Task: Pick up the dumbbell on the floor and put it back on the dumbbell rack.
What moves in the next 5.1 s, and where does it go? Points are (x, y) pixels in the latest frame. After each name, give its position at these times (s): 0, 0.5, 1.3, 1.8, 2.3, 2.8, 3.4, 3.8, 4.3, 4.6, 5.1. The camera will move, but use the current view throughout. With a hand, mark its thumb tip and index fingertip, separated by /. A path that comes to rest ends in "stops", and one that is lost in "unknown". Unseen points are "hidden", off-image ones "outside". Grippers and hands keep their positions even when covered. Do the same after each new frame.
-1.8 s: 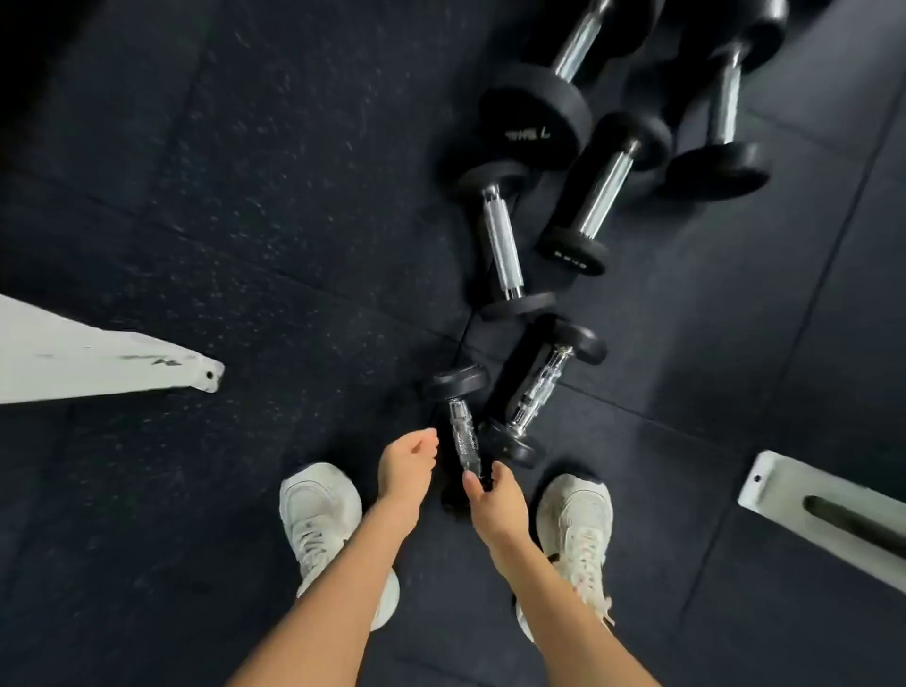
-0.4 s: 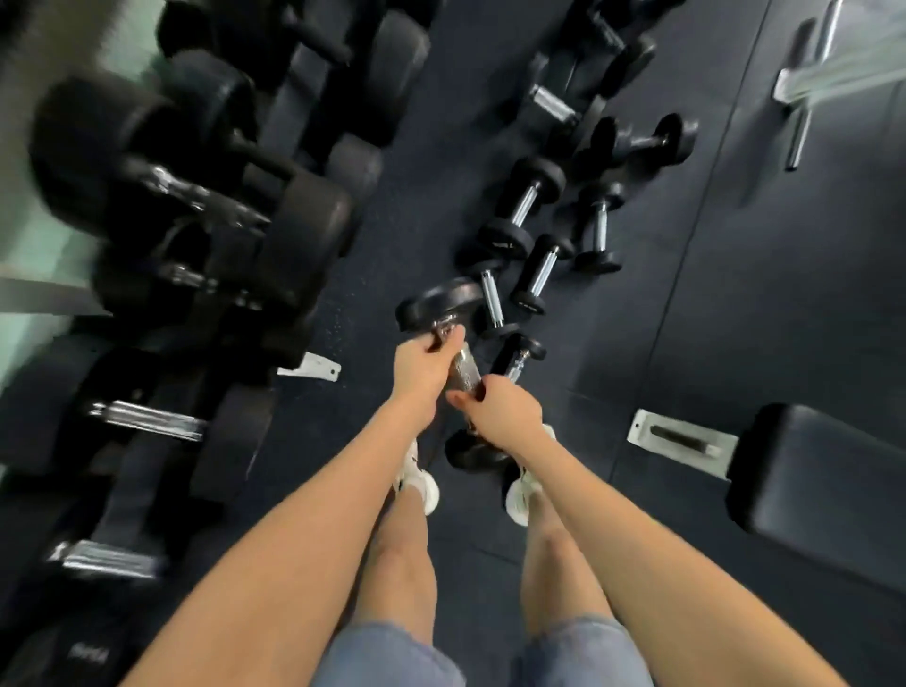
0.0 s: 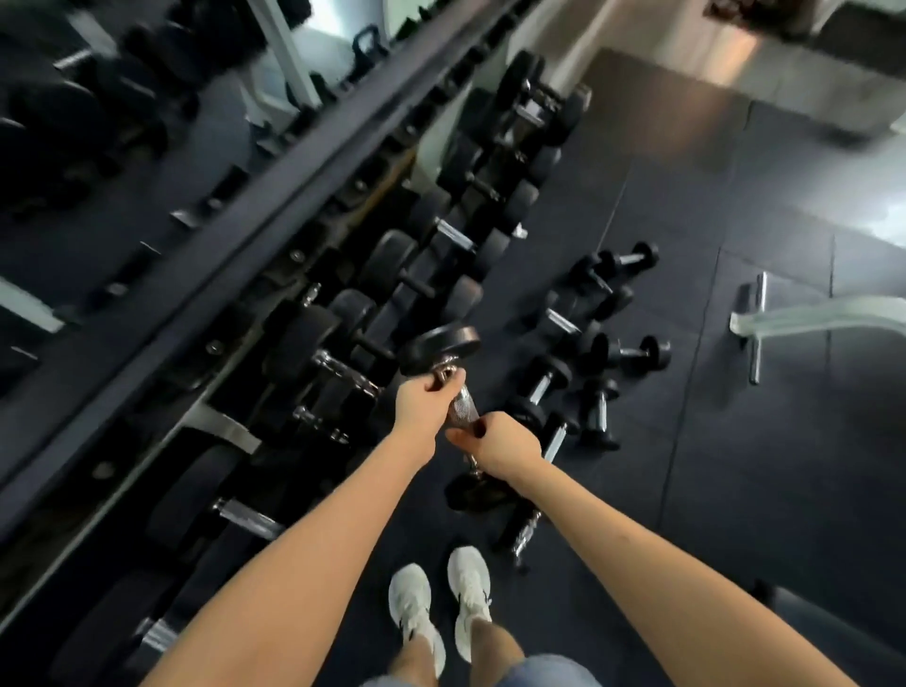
small black dumbbell with contoured chrome handle: (462, 415) (229, 380) outside outside outside outside stops
left hand: (464, 374)/(463, 390) (216, 344)/(218, 349) outside outside outside outside (326, 411)/(322, 419) (544, 472)/(537, 478) (546, 487)/(541, 499) (537, 500)/(533, 507) (535, 518)/(536, 519)
right hand: (445, 431)/(472, 453) (220, 400)/(263, 405) outside outside outside outside (418, 478)/(440, 480) (600, 536)/(607, 552) (573, 529)/(571, 543) (547, 527)/(552, 537) (512, 533)/(513, 536)

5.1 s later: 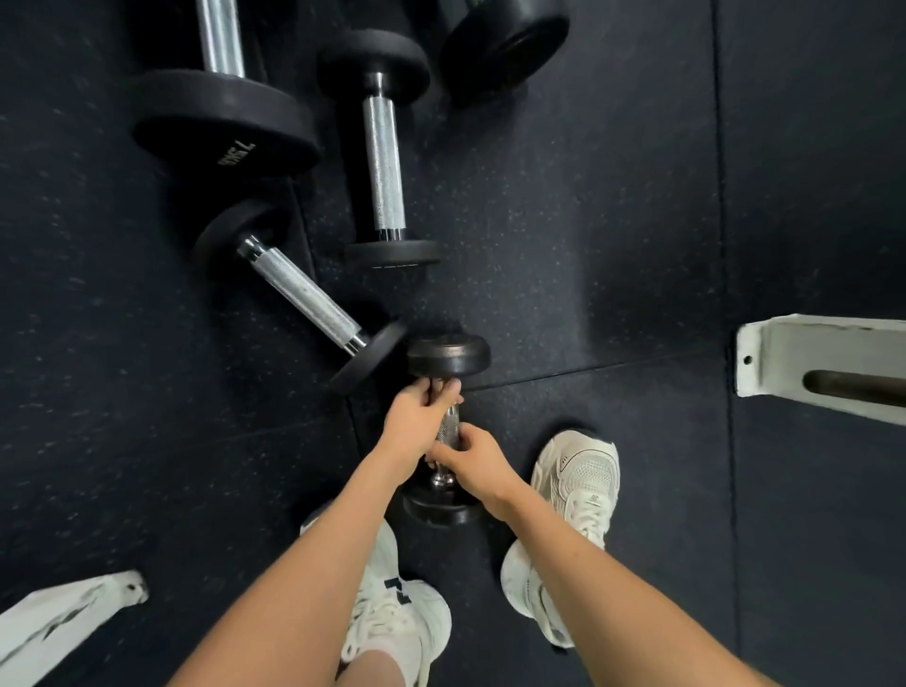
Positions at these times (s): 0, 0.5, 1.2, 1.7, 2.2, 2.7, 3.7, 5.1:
small black dumbbell with contoured chrome handle: (446, 429) (486, 655) hidden hidden hidden hidden hidden hidden
left hand: (455, 385)/(458, 389) (512, 536)/(523, 560) unknown
right hand: (425, 449)/(432, 447) outside unknown

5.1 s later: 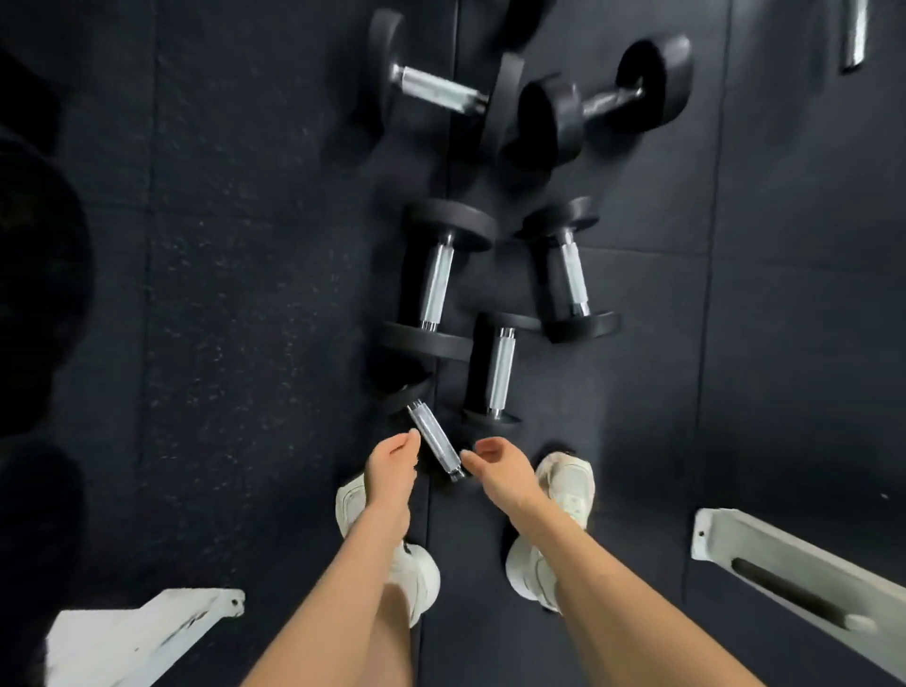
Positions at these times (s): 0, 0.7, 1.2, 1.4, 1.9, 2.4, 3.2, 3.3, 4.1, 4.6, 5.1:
small black dumbbell with thin ends: (436, 438) (430, 439) (377, 589) hidden hidden hidden hidden hidden hidden hidden hidden
left hand: (420, 433)/(419, 444) (428, 417)/(425, 410) (373, 532)/(369, 512) unknown
right hand: (458, 451)/(470, 444) (424, 461)/(433, 452) (360, 647)/(384, 627) unknown

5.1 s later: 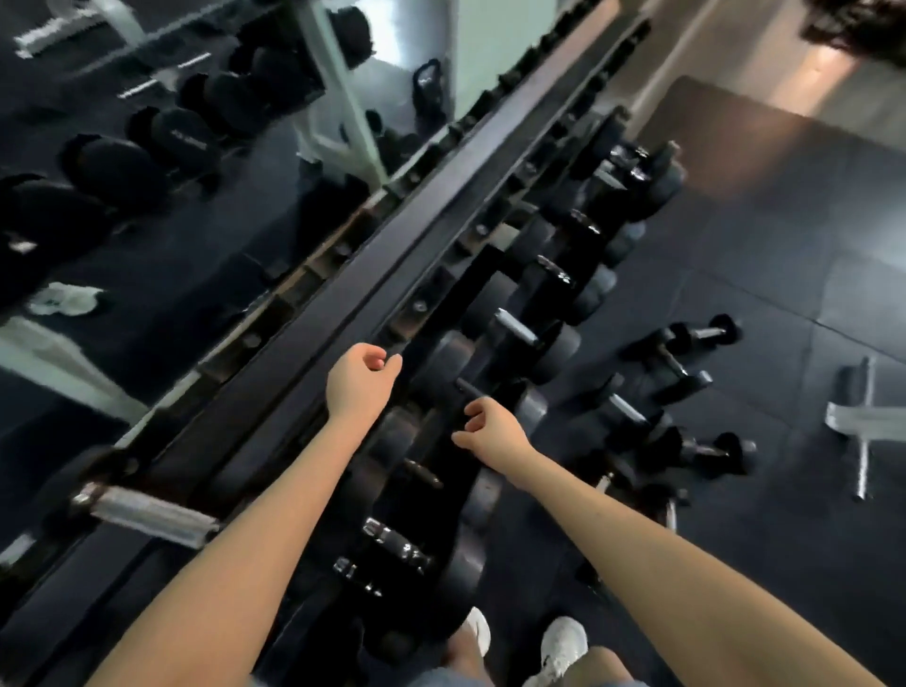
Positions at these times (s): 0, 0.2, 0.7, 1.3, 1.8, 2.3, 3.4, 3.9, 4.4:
small black dumbbell with thin ends: (612, 562) (612, 562) (612, 562) (614, 563) (608, 568) (689, 562) (506, 434) (268, 385) (273, 371)
left hand: (398, 352)/(386, 354) (549, 365)/(534, 366) (700, 504)/(696, 508) (635, 547)/(617, 541) (631, 550)/(622, 549) (703, 542)/(695, 537) (474, 373)/(461, 383) (254, 344)/(245, 355) (264, 341)/(262, 347)
right hand: (451, 435)/(464, 412) (589, 456)/(601, 444) (725, 577)/(732, 575) (615, 564)/(621, 572) (608, 562)/(604, 563) (683, 557)/(679, 560) (481, 439)/(486, 442) (265, 399)/(278, 400) (279, 383)/(289, 383)

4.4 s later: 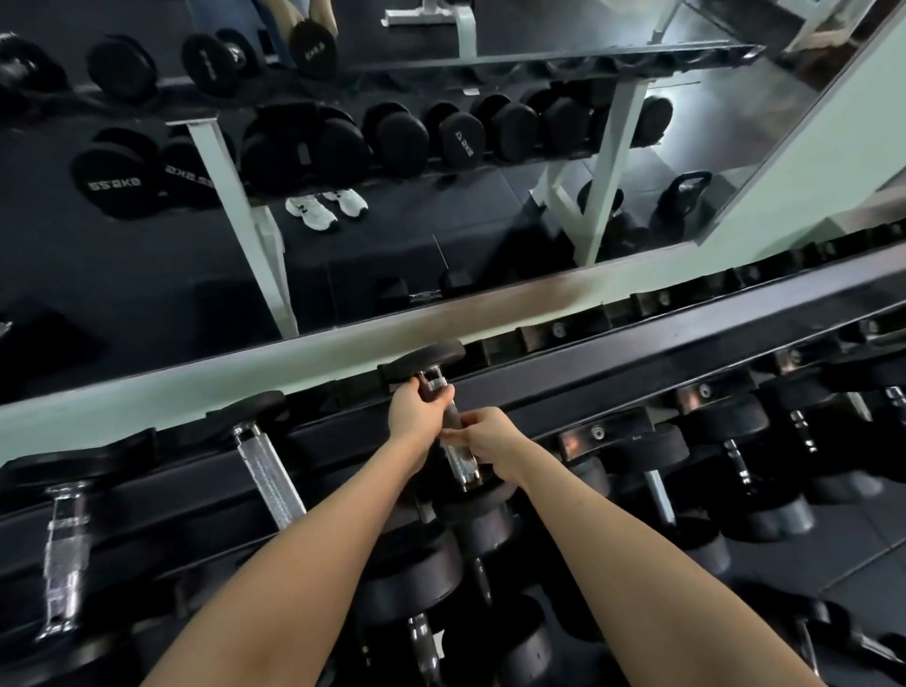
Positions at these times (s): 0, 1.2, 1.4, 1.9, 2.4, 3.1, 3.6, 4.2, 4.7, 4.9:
left hand: (452, 386)/(443, 385) (503, 395)/(479, 405) (664, 441)/(644, 441) outside outside outside outside outside outside outside
right hand: (438, 433)/(442, 434) (553, 459)/(559, 451) (665, 551)/(667, 545) outside outside outside outside outside outside outside

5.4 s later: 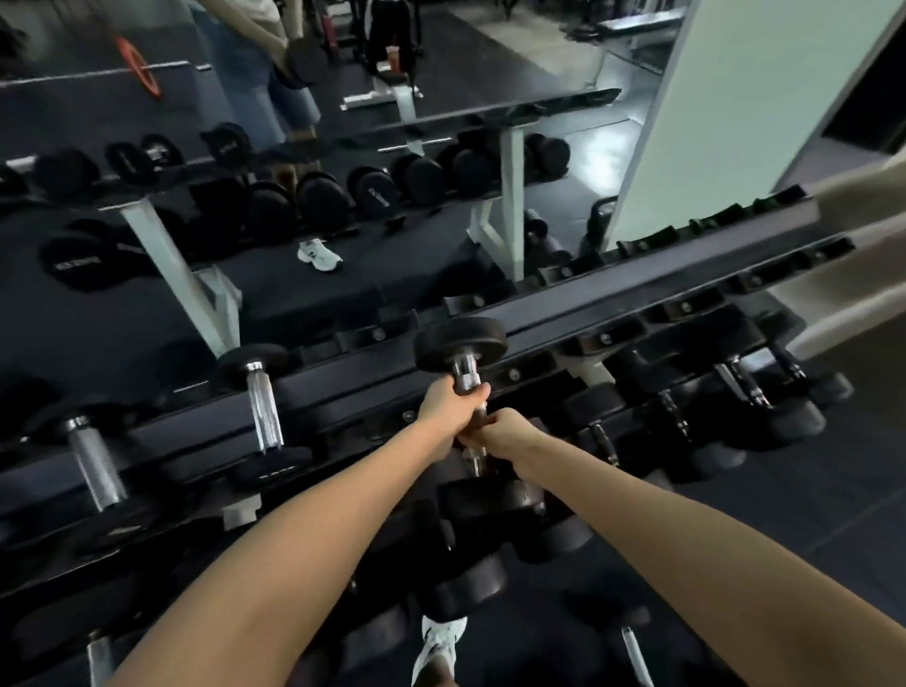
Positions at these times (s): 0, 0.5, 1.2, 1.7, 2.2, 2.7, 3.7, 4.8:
medium black dumbbell with straight chrome handle: (471, 418) (379, 357) (386, 350) (395, 349) hidden hidden hidden hidden
thick black dumbbell with dark metal handle: (732, 641) (732, 641) (732, 641) (732, 641) (732, 641) (732, 641) (732, 641) (749, 664)
left hand: (491, 386)/(479, 388) (394, 339)/(388, 346) (398, 339)/(390, 346) (486, 363)/(470, 357) (815, 683)/(786, 663) outside (745, 629)/(738, 640) (759, 651)/(755, 654)
right hand: (459, 434)/(463, 440) (375, 384)/(377, 385) (388, 372)/(396, 374) (538, 428)/(546, 429) outside outside (773, 662)/(777, 665) (736, 664)/(743, 669)

